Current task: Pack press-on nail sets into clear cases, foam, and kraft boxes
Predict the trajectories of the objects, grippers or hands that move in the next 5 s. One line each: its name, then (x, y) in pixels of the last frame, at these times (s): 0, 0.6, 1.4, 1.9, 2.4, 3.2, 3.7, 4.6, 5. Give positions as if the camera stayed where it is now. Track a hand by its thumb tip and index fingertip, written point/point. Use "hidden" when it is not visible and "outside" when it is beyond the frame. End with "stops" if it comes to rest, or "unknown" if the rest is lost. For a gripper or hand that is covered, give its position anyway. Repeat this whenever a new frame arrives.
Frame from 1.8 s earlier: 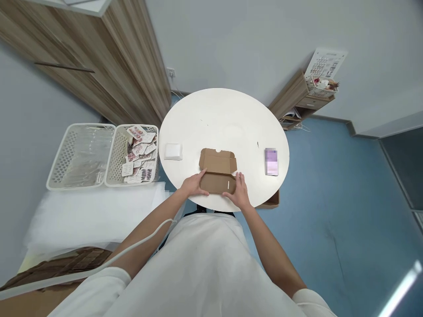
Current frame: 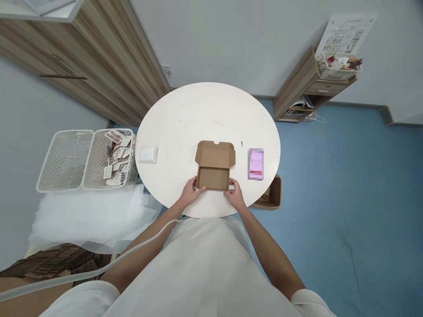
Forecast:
kraft cardboard box: (213, 173) (215, 170) (215, 169) (215, 169) (215, 169) (215, 169) (215, 169) (192, 174) (190, 179)
white foam-wrapped packet: (148, 154) (148, 154) (148, 154) (160, 157) (187, 168) (215, 176) (210, 177) stops
left hand: (204, 188)/(200, 177) (207, 195)/(196, 178) (150, 169)/(142, 163) (149, 164)/(144, 156) (165, 172)/(163, 170) (211, 188)/(209, 177) (198, 161)/(194, 159) (158, 161)/(180, 163) (159, 163)/(180, 165)
right hand: (226, 192)/(229, 179) (226, 191)/(232, 178) (175, 174)/(181, 166) (148, 159)/(156, 154) (173, 172)/(179, 166) (221, 184)/(218, 179) (236, 162)/(239, 158) (215, 162)/(210, 162) (213, 173)/(211, 168)

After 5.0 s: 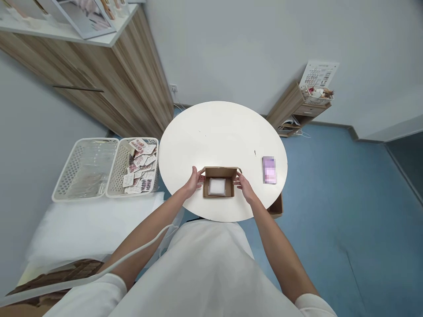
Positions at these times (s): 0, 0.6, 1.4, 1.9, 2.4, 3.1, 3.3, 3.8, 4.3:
kraft cardboard box: (219, 183) (219, 178) (217, 184) (221, 190) (222, 190) (222, 190) (222, 192) (223, 191) (229, 199)
left hand: (193, 168)/(206, 171) (198, 166)/(210, 169) (207, 181)/(204, 174) (213, 194)/(211, 185) (211, 190)/(211, 184) (211, 189)/(211, 191) (210, 195)/(210, 186) (210, 196)/(210, 189) (217, 208)/(214, 196)
right hand: (242, 176)/(236, 173) (246, 172)/(235, 173) (232, 183)/(236, 179) (235, 202)/(238, 186) (242, 192)/(237, 195) (240, 195)/(238, 189) (239, 198)/(238, 191) (240, 198)/(239, 190) (241, 207)/(243, 199)

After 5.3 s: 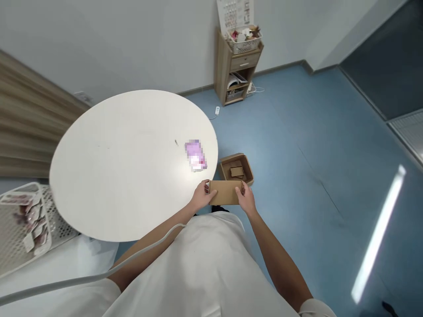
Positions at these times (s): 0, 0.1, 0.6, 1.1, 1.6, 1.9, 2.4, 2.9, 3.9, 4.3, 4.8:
kraft cardboard box: (225, 192) (232, 191) (236, 171) (236, 171) hidden hidden hidden hidden hidden hidden hidden
card of reddish press-on nails: (28, 242) (28, 242) (28, 242) (28, 242) (28, 242) (28, 242) (28, 242) (28, 242) (30, 243) (35, 240) (13, 254)
left hand: (215, 191)/(210, 181) (225, 189)/(220, 178) (232, 189)/(230, 183) (184, 201)/(186, 195) (125, 232)/(130, 232) (110, 246)/(117, 240) (56, 293)/(65, 281) (27, 305)/(35, 293) outside/(7, 245) outside/(14, 245) outside
right hand: (238, 189)/(242, 181) (246, 188)/(251, 181) (252, 190)/(260, 186) (215, 194)/(221, 184) (141, 224)/(148, 219) (124, 230)/(132, 226) (88, 256)/(92, 248) (60, 274)/(67, 263) (25, 241)/(30, 233) (27, 241)/(30, 237) outside

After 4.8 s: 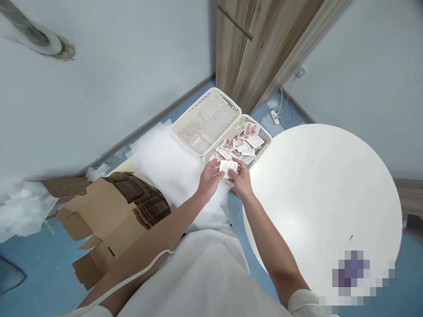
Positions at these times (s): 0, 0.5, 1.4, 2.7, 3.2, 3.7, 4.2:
card of reddish press-on nails: (228, 168) (268, 244) (323, 283) (307, 251) (258, 210) (260, 208) (257, 185)
left hand: (224, 172)/(218, 161) (254, 258)/(255, 246) (333, 291)/(324, 281) (305, 263)/(313, 242) (252, 213)/(258, 202) (251, 219)/(256, 202) (250, 194)/(252, 179)
right hand: (230, 169)/(234, 160) (272, 268)/(272, 261) (344, 304)/(341, 283) (307, 268)/(320, 248) (261, 221)/(268, 207) (258, 224)/(268, 213) (256, 200)/(264, 190)

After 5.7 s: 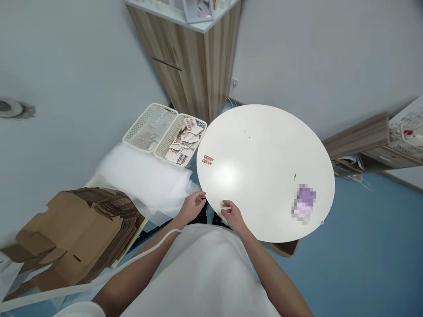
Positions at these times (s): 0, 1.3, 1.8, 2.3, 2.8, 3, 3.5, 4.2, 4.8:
clear hinged plastic case: hidden hidden hidden (145, 140) (141, 145) (140, 149) (164, 187) (231, 201) (248, 190)
left hand: (206, 199)/(206, 193) (132, 169)/(136, 164) (138, 143)/(139, 139) (137, 142)/(138, 135) (132, 145)/(135, 139) (130, 151)/(133, 146) (151, 184)/(156, 176) (226, 194)/(225, 187) (241, 190)/(239, 185)
right hand: (223, 210)/(223, 202) (148, 157)/(152, 156) (147, 139)/(150, 137) (143, 141)/(150, 140) (143, 144)/(150, 141) (144, 150)/(149, 144) (168, 187)/(173, 183) (245, 202)/(246, 190) (259, 195)/(258, 188)

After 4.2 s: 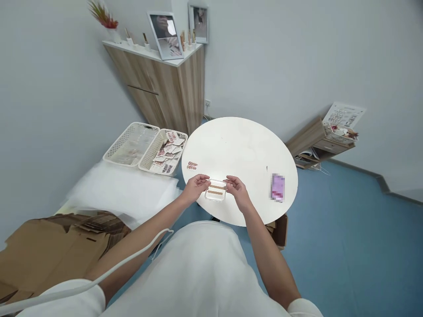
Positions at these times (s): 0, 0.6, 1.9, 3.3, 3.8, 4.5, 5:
clear hinged plastic case: (216, 189) (231, 178) (240, 187) (235, 193) (237, 184) (237, 180) (237, 180)
left hand: (211, 182)/(210, 179) (223, 180)/(222, 178) (234, 196)/(235, 179) (228, 203)/(228, 190) (231, 196)/(229, 186) (228, 198)/(226, 187) (188, 177)/(190, 171)
right hand: (227, 184)/(227, 177) (238, 181)/(237, 176) (242, 199)/(244, 187) (235, 201)/(241, 193) (238, 195)/(242, 188) (238, 195)/(244, 188) (216, 184)/(217, 178)

